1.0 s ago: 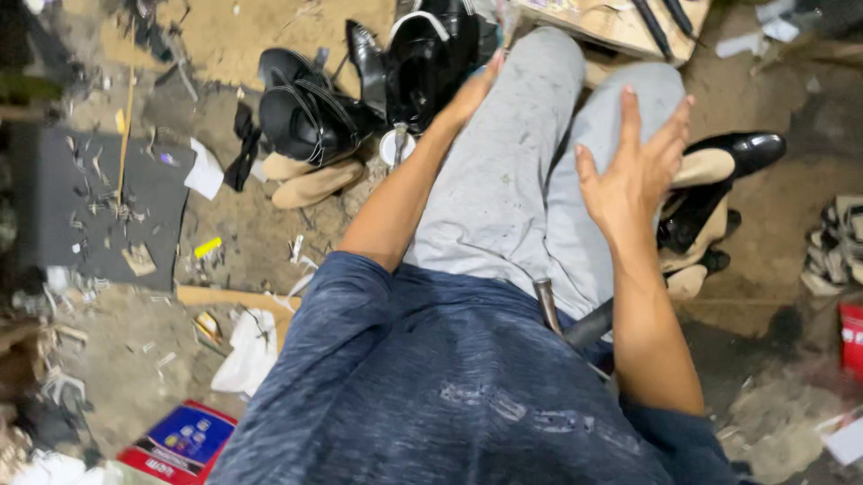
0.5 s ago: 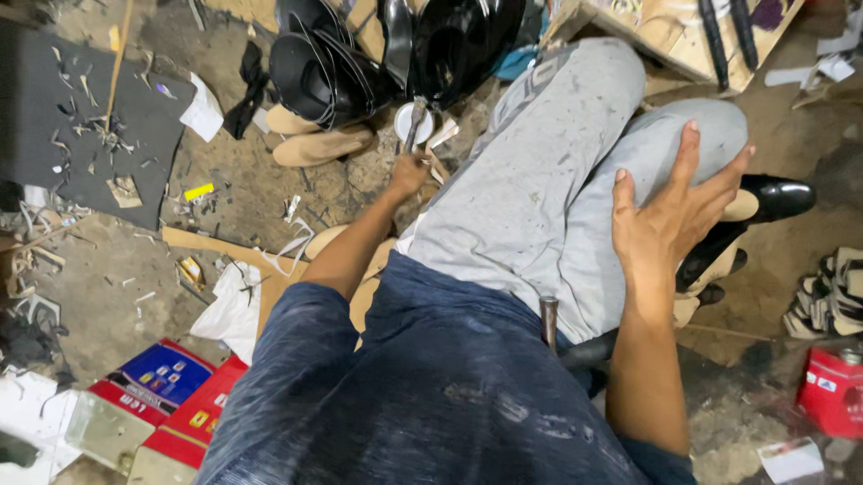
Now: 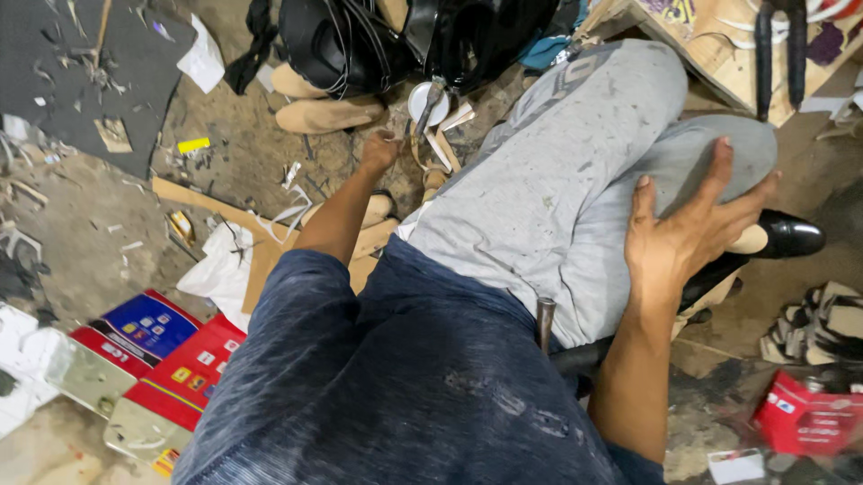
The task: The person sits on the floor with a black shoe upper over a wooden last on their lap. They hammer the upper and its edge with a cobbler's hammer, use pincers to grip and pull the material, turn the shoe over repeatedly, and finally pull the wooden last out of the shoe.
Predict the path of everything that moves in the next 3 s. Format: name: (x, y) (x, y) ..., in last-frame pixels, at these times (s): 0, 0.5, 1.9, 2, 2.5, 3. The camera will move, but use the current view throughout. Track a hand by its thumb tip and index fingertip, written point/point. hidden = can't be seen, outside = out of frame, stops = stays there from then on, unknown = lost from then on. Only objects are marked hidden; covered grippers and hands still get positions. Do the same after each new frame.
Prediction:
wooden shoe last: (328, 115) (325, 114) (642, 190) (636, 184) (616, 177) (598, 231)
flat black shoe piece: hidden hidden (574, 155) (574, 155) (552, 260) (577, 194)
left hand: (406, 129)/(402, 118) (345, 85)/(361, 91) (536, 193)/(543, 147) (542, 178)/(544, 133) (634, 206)/(661, 125) (612, 295)/(644, 197)
right hand: (643, 185)/(722, 152) (655, 188)/(734, 150) (641, 282)/(695, 226) (632, 269)/(685, 227) (578, 288)/(639, 264) (547, 316)/(631, 287)

